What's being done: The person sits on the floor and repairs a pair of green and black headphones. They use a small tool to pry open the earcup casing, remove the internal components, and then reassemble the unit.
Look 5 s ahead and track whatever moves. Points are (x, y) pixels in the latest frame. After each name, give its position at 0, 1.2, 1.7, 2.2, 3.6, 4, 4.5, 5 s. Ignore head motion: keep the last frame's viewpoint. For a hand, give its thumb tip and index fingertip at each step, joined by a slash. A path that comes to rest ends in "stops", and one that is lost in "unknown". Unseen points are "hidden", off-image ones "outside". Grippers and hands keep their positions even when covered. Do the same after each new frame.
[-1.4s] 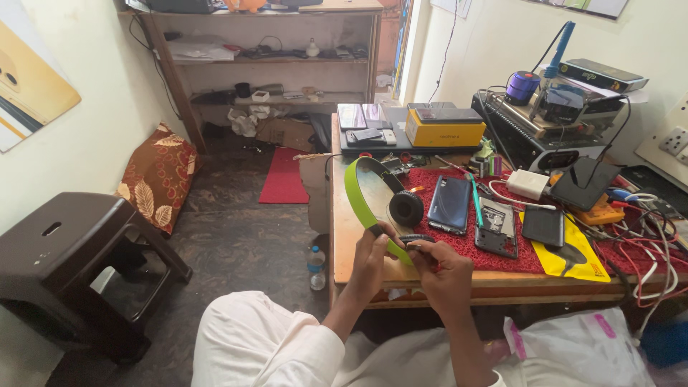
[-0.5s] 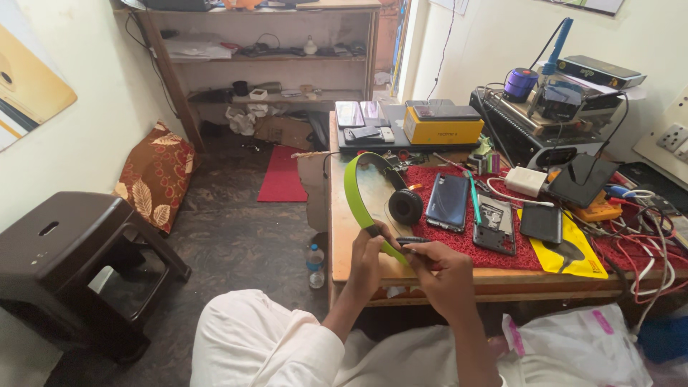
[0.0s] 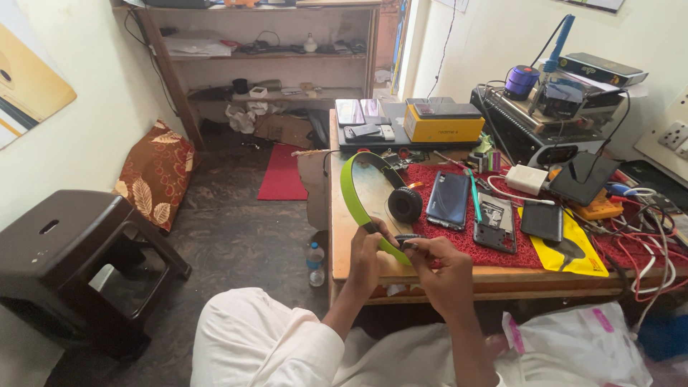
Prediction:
green and black headphones: (380, 205) (380, 205) (379, 205) (376, 204) (418, 187) (394, 238) (405, 236) (405, 236)
small metal pry tool: (406, 245) hidden hidden hidden (487, 232) (451, 240) (377, 240) (375, 241)
left hand: (377, 236)/(385, 229) (377, 235)/(385, 229) (373, 233)/(383, 228) (379, 234)/(389, 230) (403, 188)/(398, 151) (338, 207)/(363, 211) (342, 212)/(381, 224) (342, 210)/(378, 222)
right hand: (409, 251)/(409, 238) (405, 248)/(408, 237) (398, 253)/(398, 246) (410, 246)/(412, 237) (482, 242)/(487, 232) (448, 254)/(463, 232) (376, 251)/(380, 231) (373, 251)/(374, 233)

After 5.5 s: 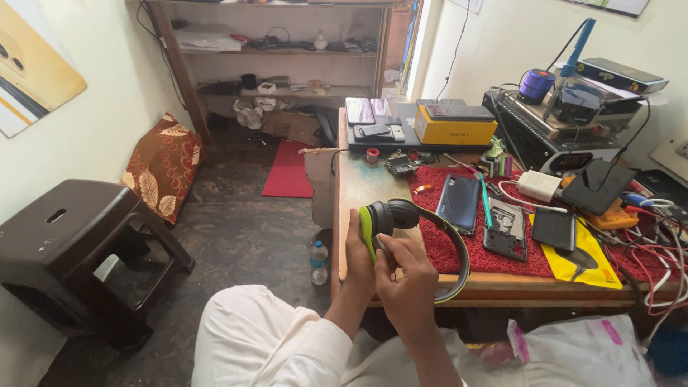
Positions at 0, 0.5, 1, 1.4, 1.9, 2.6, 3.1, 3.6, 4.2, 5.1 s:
right hand: (380, 254)/(382, 235) (376, 255)/(378, 232) (379, 260)/(375, 239) (383, 258)/(381, 238) (382, 253)/(384, 235) (366, 257)/(368, 241) (379, 249)/(377, 234) (387, 244)/(380, 234) (387, 250)/(384, 234) (392, 256)/(386, 243)

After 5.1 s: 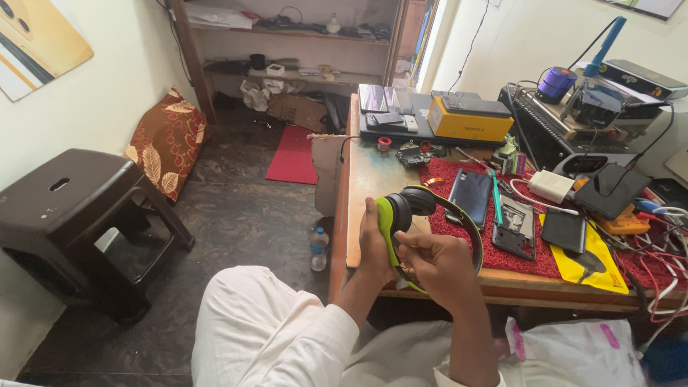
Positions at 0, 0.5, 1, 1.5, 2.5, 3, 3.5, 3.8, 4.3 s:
right hand: (403, 248)/(397, 235) (402, 252)/(399, 237) (407, 255)/(402, 239) (407, 258)/(402, 241) (408, 262)/(405, 245) stops

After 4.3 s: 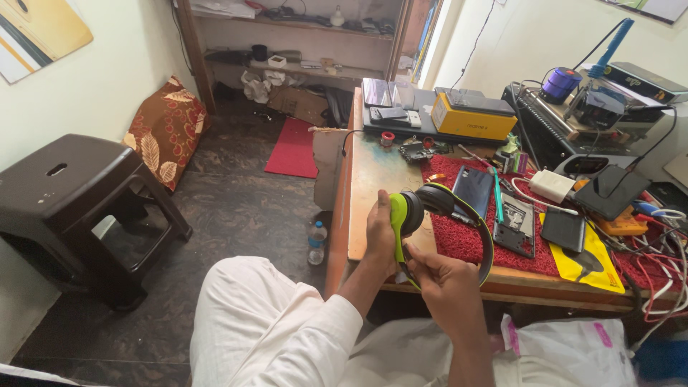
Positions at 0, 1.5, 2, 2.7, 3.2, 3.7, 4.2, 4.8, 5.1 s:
small metal pry tool: hidden hidden hidden hidden hidden (425, 245) (429, 243) (416, 226) (415, 225)
left hand: (379, 192)/(402, 201) (371, 191)/(396, 200) (368, 192)/(392, 205) (395, 195)/(393, 192) (397, 199)/(400, 192) stops
right hand: (412, 262)/(410, 243) (411, 263)/(409, 242) (408, 264)/(407, 240) (413, 259)/(412, 240) (429, 257)/(426, 241) (433, 252)/(432, 237) (439, 250)/(442, 236) (420, 234)/(427, 223) (418, 233)/(424, 222)

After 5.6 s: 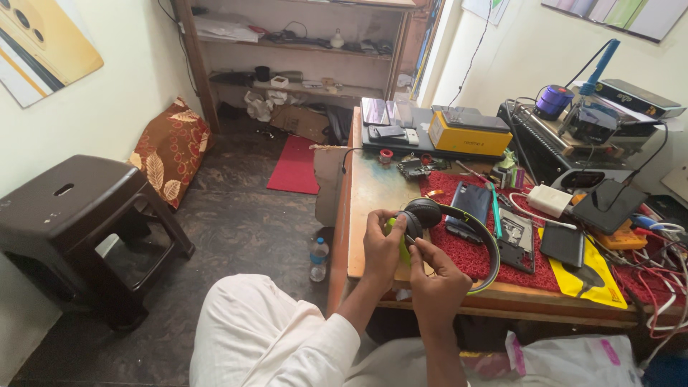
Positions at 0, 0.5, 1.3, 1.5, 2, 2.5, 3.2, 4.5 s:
left hand: (401, 216)/(395, 214) (401, 216)/(394, 214) (402, 216)/(395, 214) (407, 218)/(397, 215) (412, 220)/(402, 218) (418, 236)/(407, 219) (418, 234)/(407, 217) (423, 239)/(410, 216)
right hand: (414, 249)/(421, 237) (415, 248)/(421, 238) (413, 249)/(417, 236) (414, 251)/(418, 238) (422, 262)/(420, 247) (423, 262)/(424, 249) (424, 269)/(421, 251) (430, 265)/(428, 252)

